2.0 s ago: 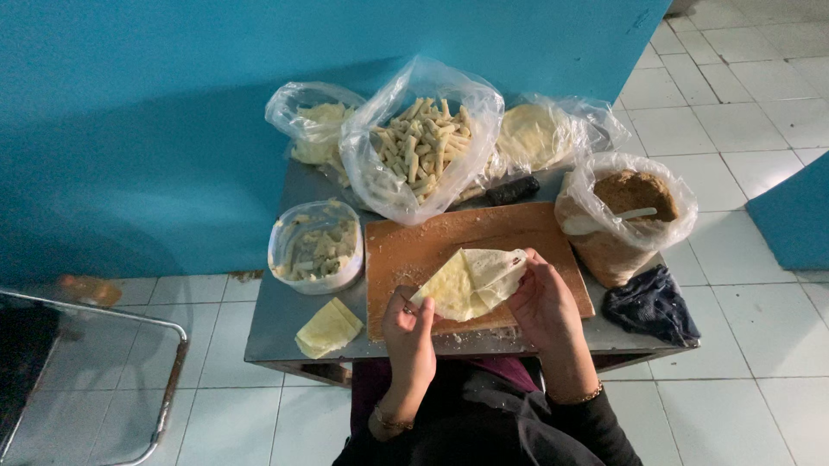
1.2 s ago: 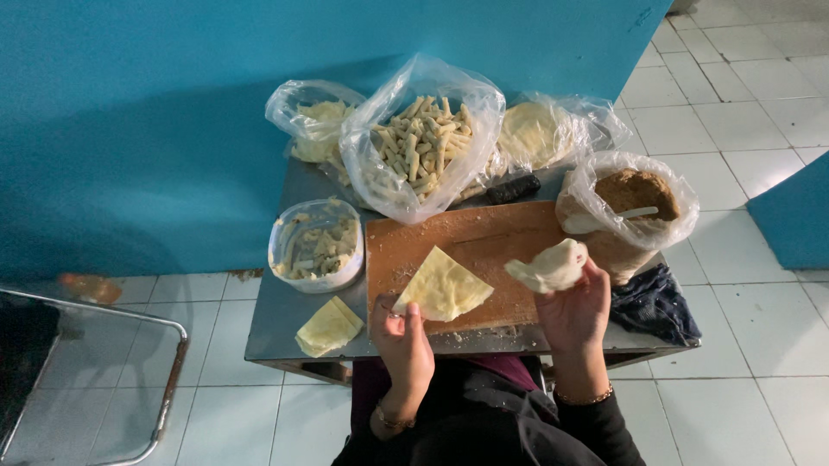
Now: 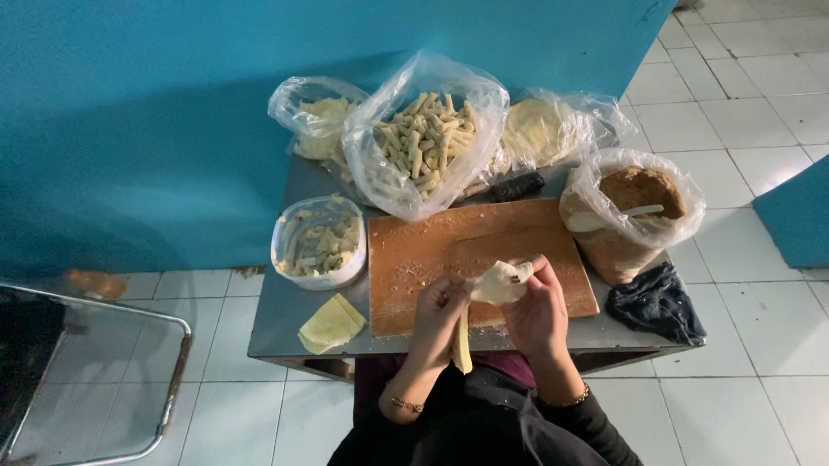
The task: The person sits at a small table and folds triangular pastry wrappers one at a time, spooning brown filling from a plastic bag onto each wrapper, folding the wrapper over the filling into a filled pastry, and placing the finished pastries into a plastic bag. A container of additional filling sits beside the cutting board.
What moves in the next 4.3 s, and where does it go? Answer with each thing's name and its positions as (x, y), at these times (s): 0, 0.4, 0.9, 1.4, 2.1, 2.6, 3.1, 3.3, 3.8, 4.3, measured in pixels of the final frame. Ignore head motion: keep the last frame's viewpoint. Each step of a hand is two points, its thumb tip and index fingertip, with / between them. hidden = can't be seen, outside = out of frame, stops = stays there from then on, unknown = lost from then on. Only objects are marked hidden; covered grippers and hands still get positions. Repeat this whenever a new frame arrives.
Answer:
stack of pale yellow pastry wrappers: (461, 339) (455, 337) (444, 315) (441, 302) (461, 291) (465, 291) (465, 292) (466, 296) (465, 303) (470, 302)
thin triangular pastry wrapper: (500, 282) (543, 257) (543, 278) stops
left hand: (472, 289)/(475, 292) (448, 280)/(454, 299) (413, 281)/(424, 284) (409, 291)/(414, 290) (446, 300)/(439, 279) (458, 309)/(447, 282) (453, 309)/(439, 293) (458, 317)/(440, 289) (455, 313)/(443, 282) (455, 310)/(446, 286)
right hand: (534, 277)/(528, 273) (588, 260)/(578, 253) (568, 275)/(561, 260) (501, 306)/(498, 291) (473, 316)/(471, 293) (478, 304)/(476, 287) (473, 300)/(475, 290) (480, 292)/(482, 284) (487, 291)/(485, 276) (500, 273)/(502, 269)

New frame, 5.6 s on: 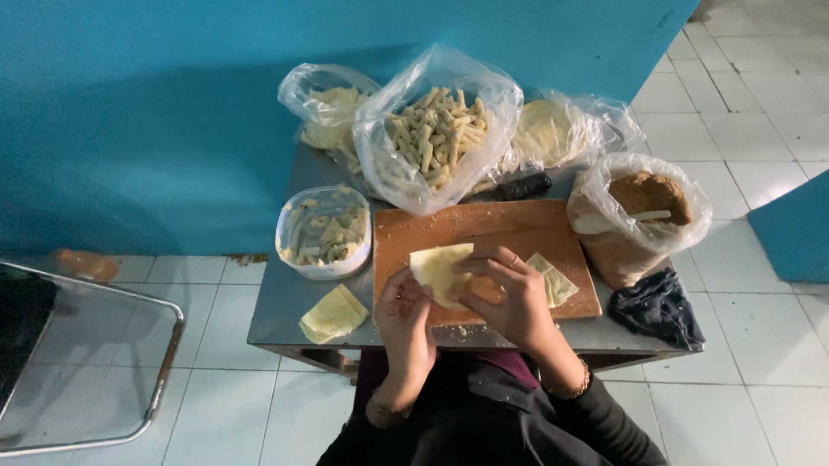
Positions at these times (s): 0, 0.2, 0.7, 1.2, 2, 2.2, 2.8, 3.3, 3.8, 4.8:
stack of pale yellow pastry wrappers: (442, 271) (462, 278) (465, 280) (468, 280) (466, 294) (454, 282) (440, 281) (433, 272) stops
thin triangular pastry wrapper: hidden hidden hidden hidden hidden hidden (529, 265) (450, 279) (459, 288) (464, 290)
left hand: (429, 289)/(419, 270) (442, 304)/(443, 288) (453, 306)/(449, 294) (467, 313)/(460, 302) (455, 305)/(449, 297) (451, 309)/(447, 296) (417, 278)/(407, 270) (451, 314)/(442, 287) (465, 317)/(459, 306) (465, 317)/(462, 309)
right hand: (453, 292)/(457, 266) (462, 308)/(471, 280) (472, 309)/(469, 293) (475, 307)/(475, 293) (492, 279)/(492, 271) (472, 296)/(479, 272) (550, 252)/(542, 246) (479, 334)/(470, 299) (482, 316)/(478, 305) (480, 312)/(478, 307)

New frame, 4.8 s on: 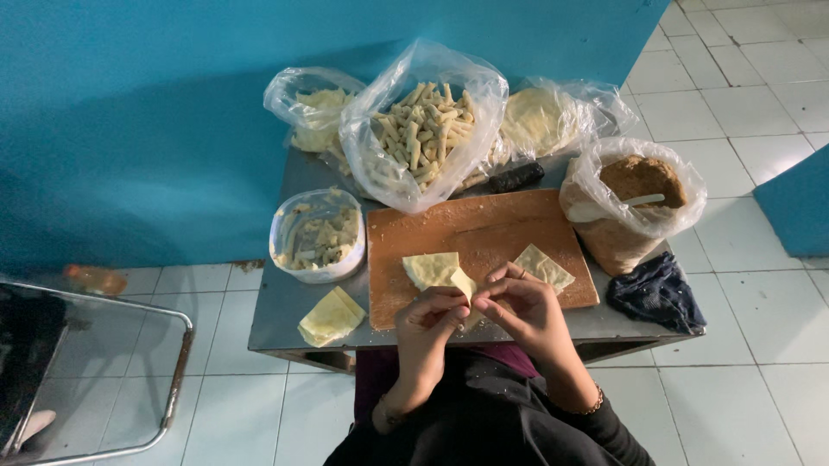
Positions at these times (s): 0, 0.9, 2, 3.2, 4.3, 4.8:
thin triangular pastry wrapper: hidden hidden hidden hidden (443, 291) (455, 309)
left hand: (466, 312)/(462, 304) (463, 310)/(463, 304) (460, 302)/(457, 301) (465, 306)/(459, 301) (425, 289)/(426, 302) (467, 313)/(457, 289)
right hand: (479, 306)/(477, 301) (477, 309)/(472, 304) (469, 302)/(469, 292) (460, 304)/(471, 288) (492, 275)/(485, 286) (464, 301)/(475, 288)

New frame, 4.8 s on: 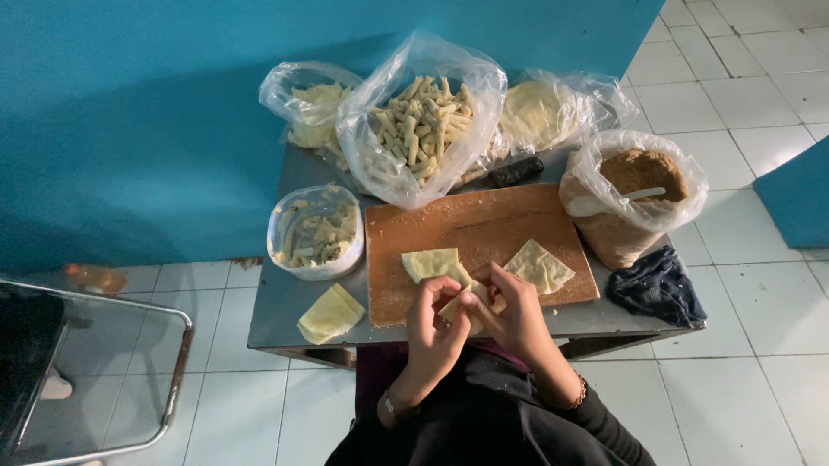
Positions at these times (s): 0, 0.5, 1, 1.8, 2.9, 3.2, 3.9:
stack of pale yellow pastry wrappers: (431, 264) (431, 264) (431, 264) (431, 264) (431, 264) (443, 278) (433, 260)
thin triangular pastry wrapper: (471, 293) (477, 313) (509, 279) (509, 239) (503, 217) stops
thin triangular pastry wrapper: (455, 304) (465, 319) (435, 291) (421, 296) (471, 242) (448, 233) (434, 234)
left hand: (466, 309)/(457, 285) (457, 306)/(444, 297) (421, 290)/(411, 289) (418, 275)/(415, 265) (439, 260)/(414, 228) (440, 281)/(419, 259) (435, 277)/(423, 257)
right hand: (464, 296)/(475, 284) (478, 292)/(490, 293) (536, 257)/(533, 270) (517, 244)/(509, 232) (475, 236)/(473, 226) (464, 218)/(460, 210) (446, 290)/(452, 263)

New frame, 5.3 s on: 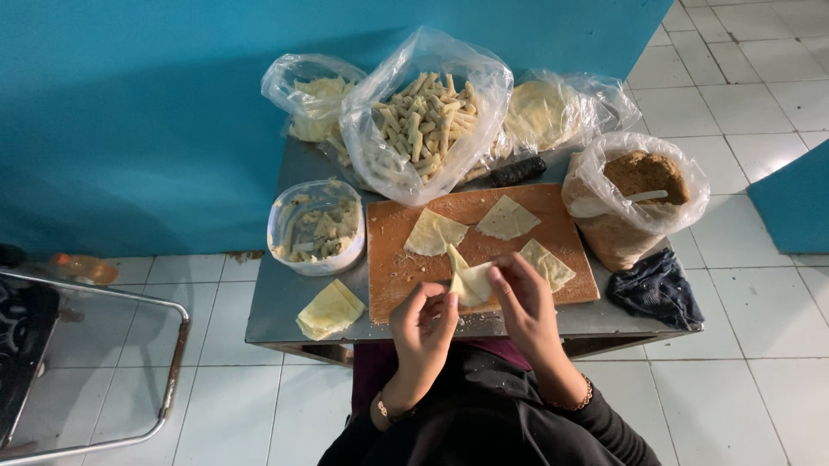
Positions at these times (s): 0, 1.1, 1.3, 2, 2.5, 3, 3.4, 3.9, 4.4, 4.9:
stack of pale yellow pastry wrappers: (462, 277) (417, 270) (406, 268) (444, 273) (449, 280) (459, 273) (473, 288) stops
thin triangular pastry wrapper: (478, 283) (558, 241) (483, 257) (459, 265) stops
left hand: (456, 296)/(451, 299) (392, 283)/(387, 289) (389, 274)/(384, 277) (444, 290)/(440, 285) (454, 299)/(447, 296) (456, 305)/(450, 297) (460, 319)/(451, 315) (460, 322)/(447, 322) (469, 326)/(459, 332) (470, 332)/(453, 322)
right hand: (490, 274)/(486, 270) (545, 237)/(557, 249) (463, 270)/(483, 272) (452, 298)/(459, 277) (467, 292)/(465, 289) (473, 299)/(468, 292) (479, 321)/(478, 312) stops

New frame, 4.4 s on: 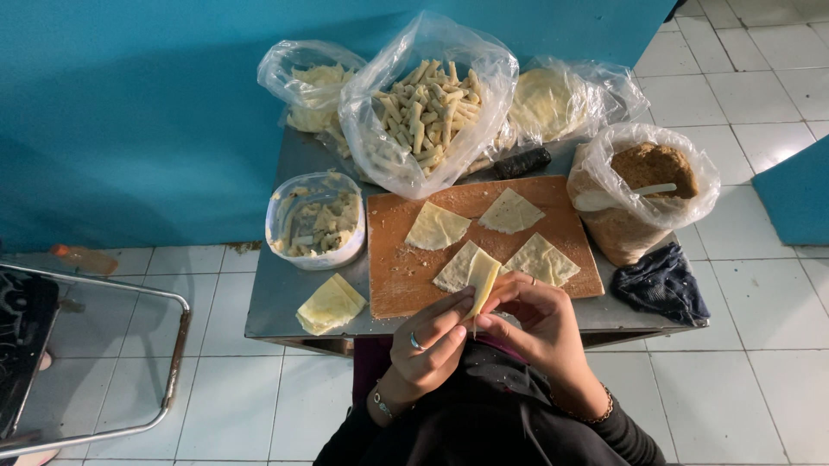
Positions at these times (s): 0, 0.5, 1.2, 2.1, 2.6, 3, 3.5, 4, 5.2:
stack of pale yellow pastry wrappers: (482, 282) (480, 285) (483, 277) (478, 271) (476, 273) (473, 271) (466, 264) (468, 271) (467, 286)
left hand: (470, 321)/(461, 327) (472, 327)/(455, 318) (471, 314)/(453, 310) (467, 307)/(459, 300) (465, 308)/(453, 299) (460, 306)/(449, 296) (465, 308)/(460, 300) (462, 301)/(451, 293) (444, 294)/(418, 287)
right hand: (483, 321)/(483, 311) (481, 320)/(482, 312) (479, 328)/(482, 311) (480, 311)/(481, 300) (476, 309)/(479, 298) (479, 306)/(478, 296) (476, 310)/(478, 296) (480, 303)/(479, 291) (488, 283)/(496, 284)

